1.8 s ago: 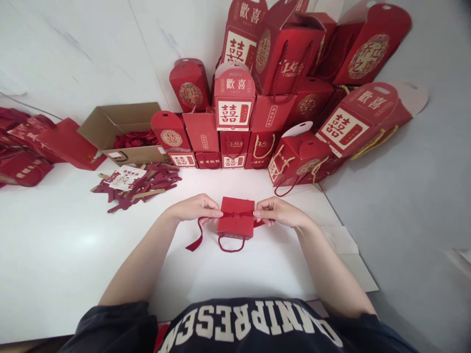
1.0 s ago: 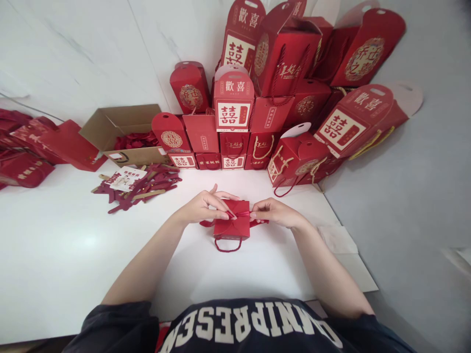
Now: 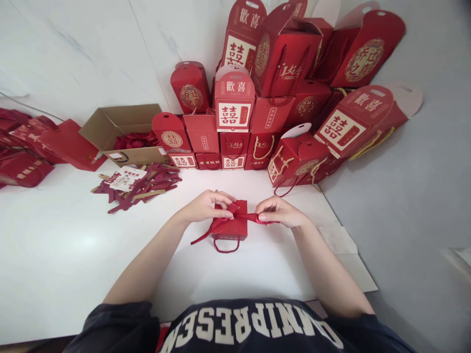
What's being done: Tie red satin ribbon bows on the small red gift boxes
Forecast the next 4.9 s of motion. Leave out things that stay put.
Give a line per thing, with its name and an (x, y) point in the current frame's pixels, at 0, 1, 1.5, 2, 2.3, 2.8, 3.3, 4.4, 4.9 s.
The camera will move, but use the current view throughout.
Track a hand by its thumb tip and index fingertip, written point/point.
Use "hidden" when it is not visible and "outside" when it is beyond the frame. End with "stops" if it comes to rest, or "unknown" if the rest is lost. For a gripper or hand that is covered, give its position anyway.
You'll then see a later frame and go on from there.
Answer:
left hand: (233, 217)/(234, 215) (235, 214)/(232, 214) (231, 213)/(224, 208) (232, 207)/(225, 207) (234, 216)/(229, 210) (228, 211)/(231, 211) (231, 218)/(231, 221) (226, 211)/(215, 213) (222, 213)/(219, 217)
right hand: (257, 219)/(256, 222) (236, 211)/(237, 207) (236, 211)/(235, 208) (240, 212)/(233, 217) (241, 211)/(235, 215) (240, 213)/(236, 214) (235, 213)/(231, 211) (234, 214)/(234, 214) (238, 213)/(239, 215)

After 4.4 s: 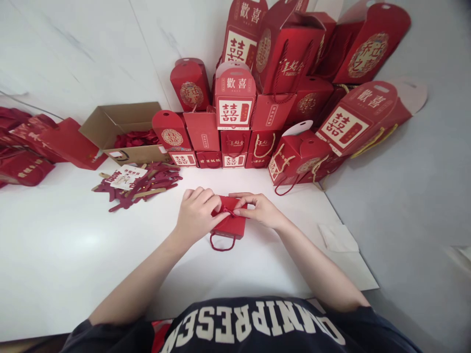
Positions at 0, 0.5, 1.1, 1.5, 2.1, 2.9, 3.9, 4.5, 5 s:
left hand: (227, 209)/(216, 211) (223, 211)/(220, 216) (217, 212)/(222, 207) (213, 213)/(218, 215) (223, 220)/(218, 219) (222, 220)/(214, 216) (220, 215)/(214, 210) (208, 216)/(221, 216) (212, 201)/(220, 199)
right hand: (235, 212)/(234, 212) (239, 211)/(240, 213) (247, 208)/(243, 205) (242, 214)/(240, 211) (240, 217)/(240, 219) (242, 206)/(247, 213) (252, 195)/(248, 197) (248, 213)/(248, 212) (249, 215)/(247, 212)

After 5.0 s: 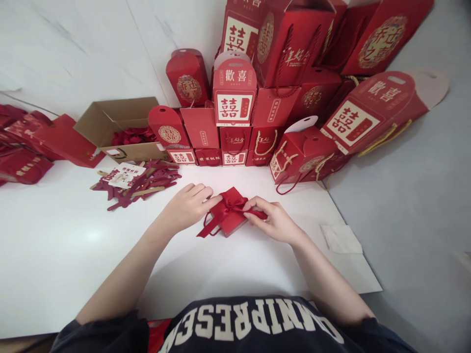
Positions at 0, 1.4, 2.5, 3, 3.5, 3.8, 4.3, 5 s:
left hand: (210, 202)/(219, 199) (224, 197)/(212, 208) (227, 209)/(214, 207) (228, 214)/(214, 211) (227, 216)/(214, 207) (226, 214)/(214, 208) (217, 195)/(209, 206) (218, 196)/(202, 204)
right hand: (249, 216)/(247, 213) (249, 204)/(247, 198) (256, 198)/(255, 196) (240, 201)/(237, 206) (241, 198)/(244, 208) (241, 202)/(247, 210) (255, 184)/(249, 197) (250, 209)/(259, 220)

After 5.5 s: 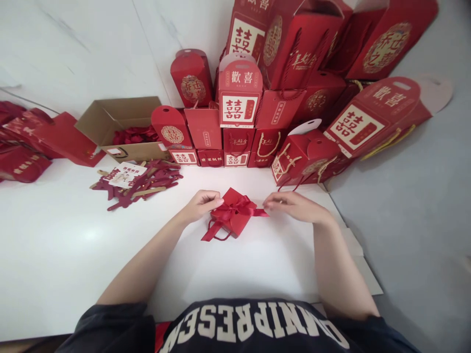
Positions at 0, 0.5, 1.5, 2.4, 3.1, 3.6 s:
left hand: (224, 201)/(211, 209) (225, 204)/(212, 211) (227, 220)/(218, 216) (228, 221)/(216, 215) (227, 218)/(216, 213) (206, 194)/(211, 177)
right hand: (268, 203)/(265, 208) (233, 210)/(233, 210) (250, 204)/(255, 215) (264, 214)/(274, 225) (265, 218)/(274, 228) (265, 244)/(265, 244)

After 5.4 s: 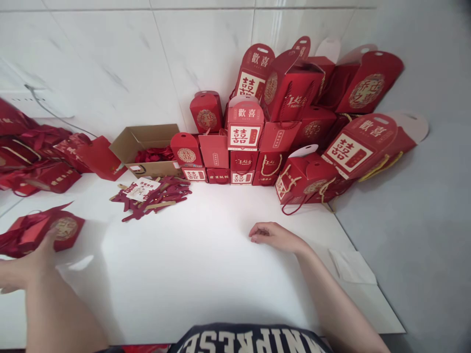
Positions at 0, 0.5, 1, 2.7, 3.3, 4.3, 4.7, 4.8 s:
small red gift box with gold cord handles: (305, 179) (305, 179) hidden (249, 242) (241, 225) stops
red satin ribbon: hidden hidden hidden hidden hidden hidden (151, 154) (159, 137)
right hand: (254, 239)/(252, 240) (262, 223)/(258, 222) unknown

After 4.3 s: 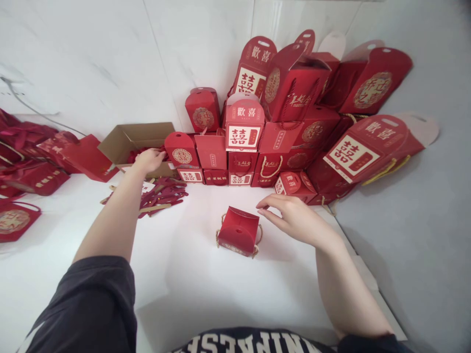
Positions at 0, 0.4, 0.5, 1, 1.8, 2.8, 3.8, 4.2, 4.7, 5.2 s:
small red gift box with gold cord handles: (239, 232) (239, 232) (239, 232) (239, 232) (239, 232) (239, 232) (240, 228) (235, 221) stops
red satin ribbon: hidden (144, 155) (152, 137) (203, 190) (268, 210) (277, 220) (276, 245) (275, 253) (269, 249) (265, 243)
right hand: (263, 212)/(258, 212) (264, 212)/(259, 213) (263, 212)/(259, 213) (249, 228)/(237, 224) unknown

